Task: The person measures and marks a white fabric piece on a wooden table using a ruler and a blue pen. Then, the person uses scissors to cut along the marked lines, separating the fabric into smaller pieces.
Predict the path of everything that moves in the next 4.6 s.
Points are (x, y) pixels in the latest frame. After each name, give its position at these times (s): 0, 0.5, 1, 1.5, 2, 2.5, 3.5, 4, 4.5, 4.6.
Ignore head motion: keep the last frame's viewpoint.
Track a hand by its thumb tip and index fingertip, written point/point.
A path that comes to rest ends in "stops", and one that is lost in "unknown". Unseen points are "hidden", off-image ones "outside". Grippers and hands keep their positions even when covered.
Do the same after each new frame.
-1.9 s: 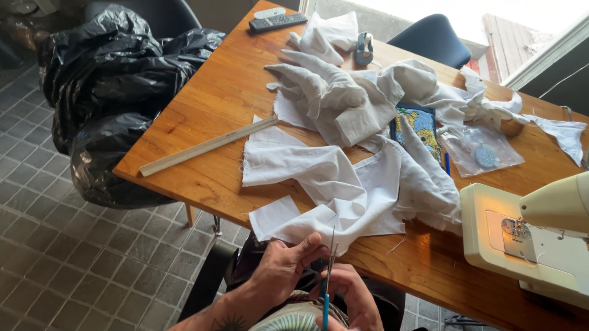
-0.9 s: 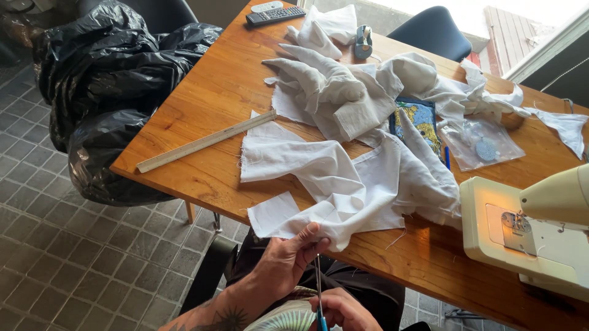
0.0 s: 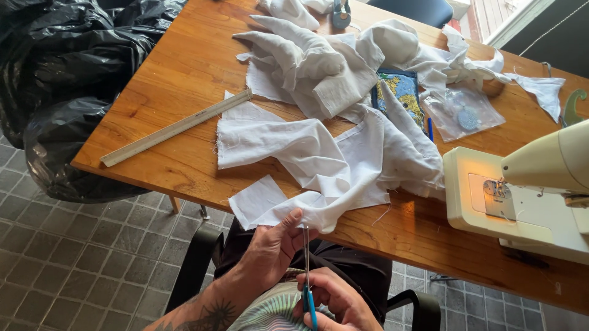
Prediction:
blue-handled scissors: (307, 283) (305, 259) (302, 276) (301, 272) (296, 271) (299, 267) (301, 266) (306, 273) (311, 276) (311, 275)
left hand: (299, 212)/(305, 204) (298, 203)/(294, 180) (296, 223)/(297, 212) (294, 237)/(298, 230) (292, 240)/(293, 234) (298, 236)/(295, 228) (294, 232)/(294, 223) (301, 235)/(302, 224) (306, 243)/(308, 238) (306, 243)/(308, 233)
right hand: (306, 317)/(297, 278) (304, 290)/(296, 257) (300, 304)/(292, 272) (297, 297)/(290, 267) (294, 296)/(287, 269) (298, 293)/(289, 265) (298, 293)/(290, 267) (303, 301)/(293, 273) (311, 305)/(298, 274) (313, 307)/(299, 275)

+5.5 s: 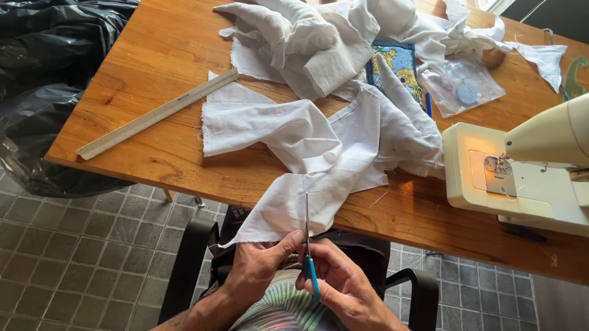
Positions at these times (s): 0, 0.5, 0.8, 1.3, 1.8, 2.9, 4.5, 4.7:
blue-handled scissors: (307, 254) (305, 250) (304, 247) (307, 241) (308, 232) (325, 208) hidden hidden
large white fabric piece: (311, 147) (311, 147) (310, 148) (311, 148) (311, 147) (310, 140) outside (450, 5)
triangular white fabric piece: hidden hidden hidden (269, 220) (271, 222) (266, 216) (275, 127) (275, 127)
left hand: (302, 234)/(297, 218) (299, 238)/(293, 221) (297, 240)/(292, 218) (298, 243)/(294, 230) (299, 246)/(298, 242) (290, 238)/(287, 221) unknown
right hand: (307, 283)/(295, 250) (303, 278)/(292, 247) (302, 275)/(293, 245) (306, 268)/(299, 240) (306, 259)/(296, 233) (320, 228)/(316, 198) outside outside

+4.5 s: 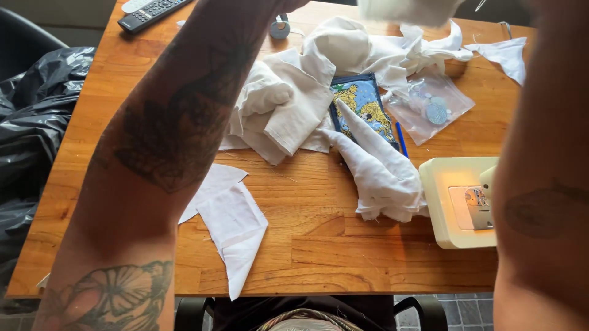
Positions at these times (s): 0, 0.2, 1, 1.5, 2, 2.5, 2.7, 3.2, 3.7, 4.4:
blue-handled scissors: hidden hidden (333, 83) (345, 96) stops
large white fabric piece: (405, 11) (401, 40) (360, 62) (363, 72) stops
stuffed two-pronged white fabric piece: (260, 92) (260, 92) (231, 97) (227, 146) (224, 149) (225, 151) stops
off-white cloth: (293, 115) (293, 115) (293, 115) (260, 99) (274, 112) stops
right hand: (365, 39)/(366, 29) (356, 53)/(353, 42) (341, 102)/(339, 103) (262, 133)/(258, 113) (274, 143)/(273, 135) (286, 190)/(285, 178) (280, 197)/(281, 186) (270, 199)/(269, 196) (272, 188)/(274, 186) (270, 184)/(271, 175)

